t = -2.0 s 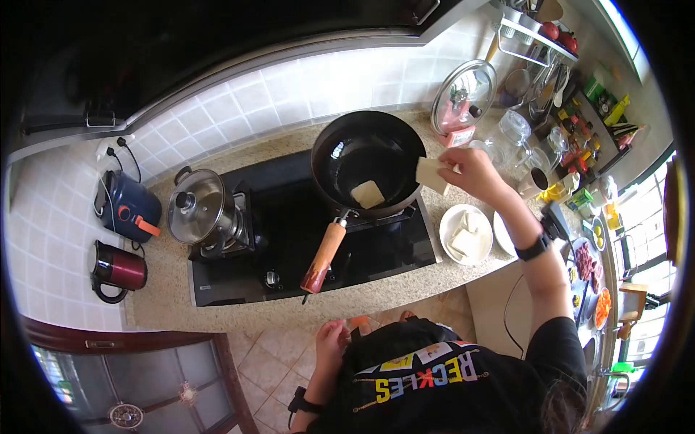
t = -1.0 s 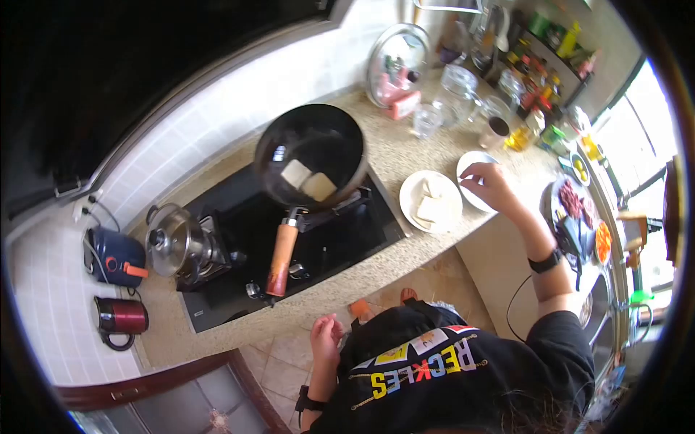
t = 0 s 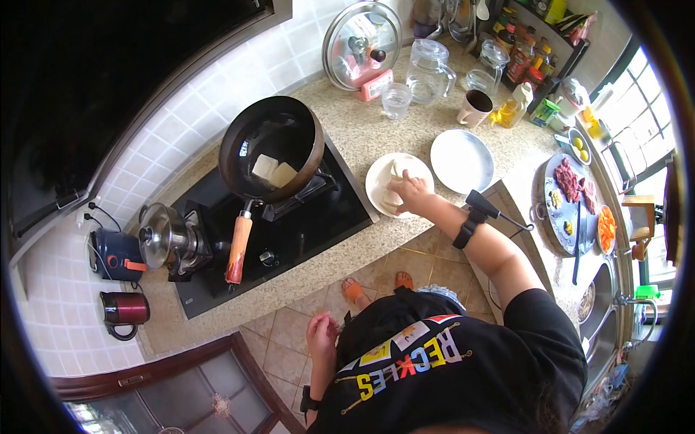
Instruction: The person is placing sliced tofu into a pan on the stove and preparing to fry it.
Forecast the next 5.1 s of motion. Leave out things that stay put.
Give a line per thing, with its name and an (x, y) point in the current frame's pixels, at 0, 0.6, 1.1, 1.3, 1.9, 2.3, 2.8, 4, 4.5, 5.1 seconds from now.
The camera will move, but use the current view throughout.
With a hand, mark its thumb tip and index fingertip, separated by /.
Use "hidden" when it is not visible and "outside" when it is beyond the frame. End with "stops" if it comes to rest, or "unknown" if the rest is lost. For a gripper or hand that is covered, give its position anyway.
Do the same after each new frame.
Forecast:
white tofu slice: hidden (402, 182) (386, 166) (335, 136) (269, 153) stops
white tofu slice: hidden hidden hidden hidden hidden hidden hidden (406, 159) (306, 120) (291, 148)
right hand: (401, 213)/(385, 184) (404, 197)/(398, 190) (380, 165)/(381, 154) (322, 134)/(321, 120) (274, 101)/(271, 93) (406, 146)/(406, 136) (423, 179)/(420, 160) (417, 147)/(415, 144) (289, 106)/(296, 101) (343, 112)/(346, 105)

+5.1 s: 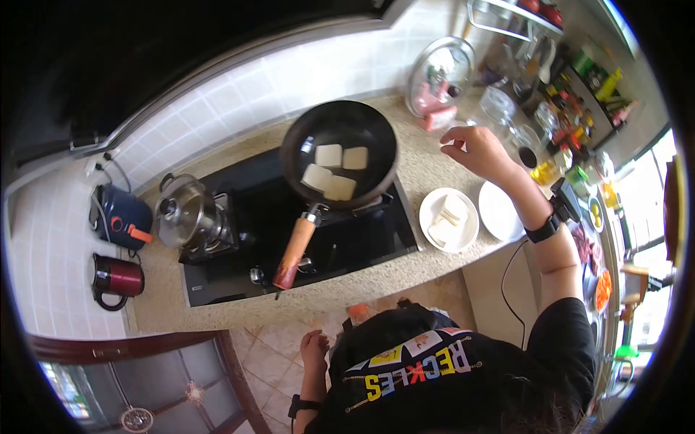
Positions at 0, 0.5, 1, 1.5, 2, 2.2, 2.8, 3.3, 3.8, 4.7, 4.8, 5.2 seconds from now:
white tofu slice: hidden hidden hidden hidden (448, 209) (456, 202) (390, 133) (344, 141) stops
left hand: (317, 332)/(319, 329) (337, 334)/(340, 330) (345, 347)/(346, 342) (345, 346)/(346, 342) (338, 342)/(339, 339) (334, 338)/(336, 335) (317, 327)/(320, 324) (309, 333)/(311, 330) (334, 328)/(336, 324) (353, 342)/(354, 337) (353, 341)/(354, 337) (286, 313)/(305, 302)
right hand: (447, 146)/(448, 139) (452, 217)/(457, 197) (448, 209)/(453, 190) (458, 201)/(456, 194) (454, 206)/(452, 202) (464, 195)/(461, 190) (388, 124)/(381, 115) (360, 102)/(354, 92) (474, 209)/(472, 203) (459, 221)/(448, 201) (461, 225)/(448, 204) (459, 228)/(446, 206)

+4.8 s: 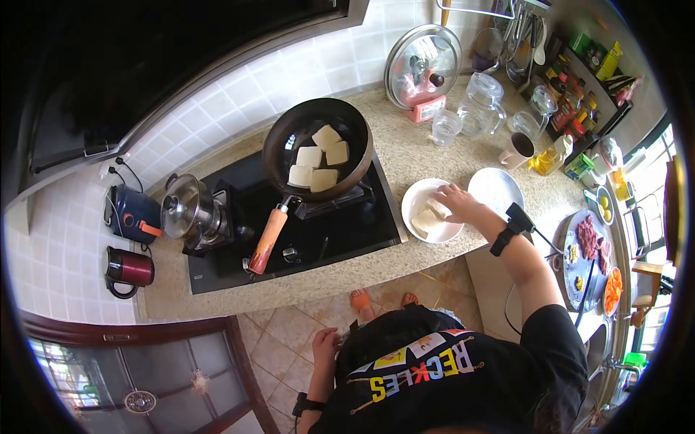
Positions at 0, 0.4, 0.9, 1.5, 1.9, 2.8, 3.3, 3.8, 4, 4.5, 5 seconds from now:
white tofu slice: (324, 180) (324, 180) (324, 180) (322, 173) (327, 173) (336, 180) (338, 179) (341, 176) (339, 185) (332, 186) (328, 183)
white tofu slice: (301, 176) (301, 176) (301, 176) (298, 174) (302, 173) (313, 189) (315, 188) (319, 186) (315, 189) (307, 189) (305, 187)
white tofu slice: hidden hidden (438, 206) (440, 208) (446, 194) (447, 184) (392, 140) (326, 160) (322, 168) (327, 168) (342, 166)
left hand: (334, 331)/(336, 327) (262, 297)/(282, 288) (242, 231)/(279, 231) (260, 232)/(273, 228) (289, 239)/(294, 231) (330, 276)/(323, 264) (334, 272)/(326, 264) (344, 266)/(334, 259) (342, 268)/(334, 262) (321, 266)/(314, 258) (314, 262)/(312, 254)
right hand: (446, 217)/(432, 195) (445, 220)/(430, 197) (448, 211)/(432, 194) (444, 207)/(439, 197) (452, 196)/(452, 186) (456, 184)/(459, 175) (396, 135)/(406, 120) (348, 127)/(349, 119) (331, 149)/(335, 136) (377, 272)/(382, 265) (439, 234)/(436, 218)

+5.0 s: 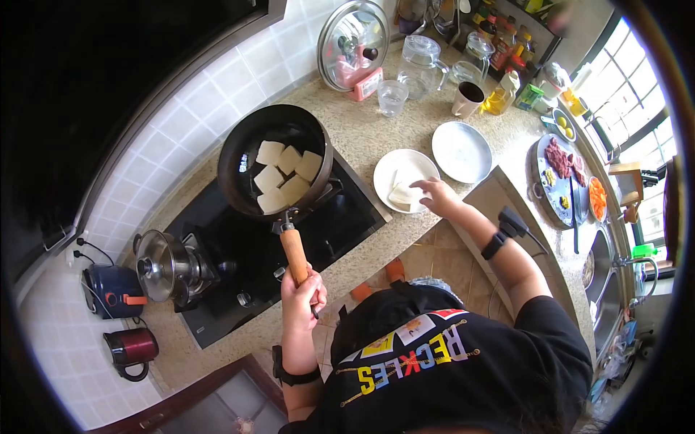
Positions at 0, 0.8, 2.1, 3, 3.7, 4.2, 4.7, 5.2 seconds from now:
black frying pan with wooden handle: (275, 162) (271, 160) (275, 160) (262, 168) (251, 174) (252, 170) (266, 163) (271, 162)
white tofu slice: (294, 189) (292, 188) (295, 187) (282, 195) (268, 202) (268, 198) (285, 190) (290, 189)
white tofu slice: (273, 201) (269, 199) (273, 199) (260, 206) (248, 211) (248, 210) (264, 202) (268, 200)
white tofu slice: (268, 179) (265, 177) (269, 176) (254, 185) (242, 192) (238, 192) (255, 184) (259, 182)
white tofu slice: (289, 159) (286, 158) (289, 158) (273, 166) (258, 175) (255, 178) (274, 169) (280, 167)
white tofu slice: (269, 153) (265, 151) (271, 150) (254, 159) (239, 168) (233, 170) (254, 159) (260, 158)
white tofu slice: (308, 166) (306, 164) (309, 163) (294, 171) (278, 179) (278, 175) (298, 165) (304, 164)
white tofu slice: (402, 196) (399, 197) (406, 197) (405, 191) (284, 136) (257, 159) (281, 146) (288, 145)
right hand: (421, 201)/(413, 187) (408, 191)/(393, 189) (406, 202)/(423, 195) (412, 187)/(413, 180) (290, 123)/(286, 116) (284, 110)/(282, 101) (416, 182)/(415, 173) (405, 197)/(414, 167)

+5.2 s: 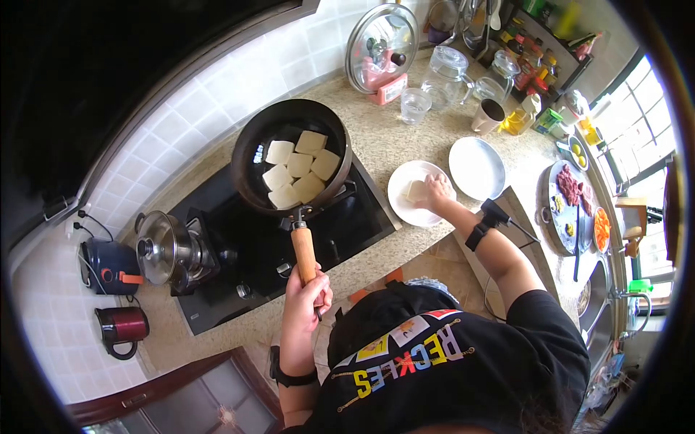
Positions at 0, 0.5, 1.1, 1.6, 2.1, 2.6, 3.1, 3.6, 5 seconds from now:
black frying pan with wooden handle: (291, 157) (283, 159) (273, 163) (269, 166) (262, 168) (265, 165) (271, 173) (256, 162) (259, 193)
white tofu slice: (307, 188) (300, 189) (288, 193) (281, 199) (271, 200) (276, 197) (285, 204) (272, 182) (296, 209)
white tofu slice: (283, 196) (277, 199) (264, 202) (259, 205) (251, 205) (255, 203) (260, 212) (254, 200) (277, 226)
white tofu slice: (277, 177) (268, 179) (257, 183) (252, 185) (244, 186) (247, 184) (254, 198) (235, 184) (258, 213)
white tofu slice: (300, 164) (290, 167) (279, 170) (274, 174) (262, 177) (268, 173) (278, 186) (252, 165) (277, 191)
white tofu slice: (280, 152) (270, 154) (258, 159) (254, 161) (244, 163) (249, 161) (256, 175) (224, 162) (257, 177)
white tofu slice: (325, 164) (317, 165) (305, 171) (299, 177) (287, 179) (292, 175) (305, 185) (292, 161) (312, 189)
white tofu slice: (311, 142) (302, 145) (289, 150) (285, 155) (272, 157) (278, 153) (289, 166) (273, 143) hidden
white tofu slice: (417, 192) (420, 195) (430, 178) (382, 134) (281, 124) (256, 138) (266, 152) (246, 138) (297, 168)
left hand: (322, 274)/(317, 267) (324, 275)/(317, 265) (310, 274)/(305, 267) (301, 283)/(297, 273) (300, 284)/(297, 274) (302, 281)/(299, 274) (311, 283)/(310, 272) (316, 277)/(312, 263) (326, 315)/(320, 292)
right hand: (417, 207)/(429, 178) (423, 194)/(430, 187) (437, 178)/(439, 170) (399, 128)/(399, 116) (282, 111)/(281, 105) (340, 242)/(345, 242) (284, 270)/(283, 272) (287, 266)/(288, 264) (297, 303)/(298, 295)

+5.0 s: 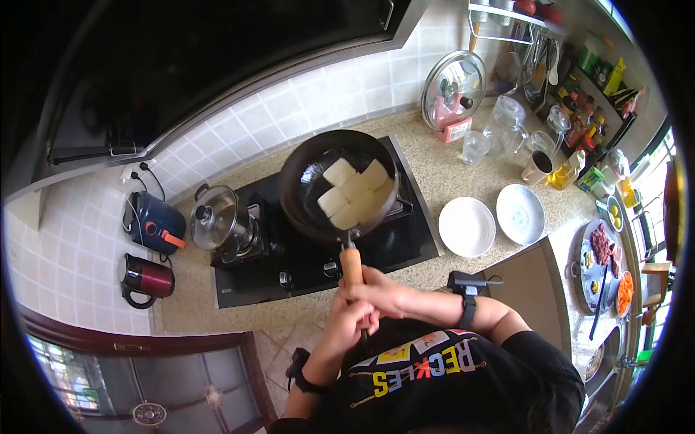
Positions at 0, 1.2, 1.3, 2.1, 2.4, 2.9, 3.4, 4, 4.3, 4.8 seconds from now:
black frying pan with wooden handle: (339, 186) (355, 184) (354, 184) (357, 165) (359, 167) (362, 171) (367, 154) (360, 163) (342, 189) (364, 197)
white tofu slice: (366, 206) (372, 197) (374, 201) (374, 183) (375, 183) (380, 189) (375, 171) (355, 189) (365, 206) (379, 204)
white tofu slice: (346, 217) (349, 205) (353, 211) (355, 193) (356, 193) (360, 198) (356, 183) (327, 188) (353, 224) (353, 220)
white tofu slice: (333, 202) (329, 189) (330, 193) (334, 179) (336, 178) (339, 183) (332, 173) (326, 152) (342, 193) (331, 192)
white tofu slice: (354, 188) (349, 182) (351, 187) (352, 170) (355, 170) (358, 174) (349, 162) (340, 170) (368, 185) (353, 197)
white tofu slice: (340, 173) (347, 162) (347, 166) (346, 151) (349, 151) (354, 154) (342, 142) (344, 136) (353, 168) (340, 163)
white tofu slice: (383, 193) (390, 184) (391, 186) (389, 168) (392, 169) (397, 174) (391, 155) (368, 172) (387, 198) (380, 181)
white tofu slice: hidden (369, 175) (370, 179) (370, 161) (372, 162) (377, 165) (368, 150) (353, 154) (353, 162) (355, 177)
white tofu slice: (375, 174) (370, 155) (369, 158) (367, 143) (370, 143) (375, 146) (363, 131) (377, 153) (389, 172) (370, 162)
left hand: (369, 301)/(368, 281) (377, 297)/(377, 273) (378, 293)/(377, 271) (378, 276)/(375, 251) (378, 279)/(378, 265) (376, 288)/(378, 270) (386, 272)/(387, 253) (386, 281)/(383, 257) (374, 316)/(372, 296) (387, 318)/(389, 305)
right hand: (345, 286)/(345, 283) (357, 283)/(356, 280) (357, 280)/(356, 277) (357, 264)/(359, 257) (354, 262)/(355, 257) (354, 274)/(356, 266) (362, 254)/(363, 250) (361, 263)/(360, 259) (348, 301)/(346, 290) (362, 304)/(361, 295)

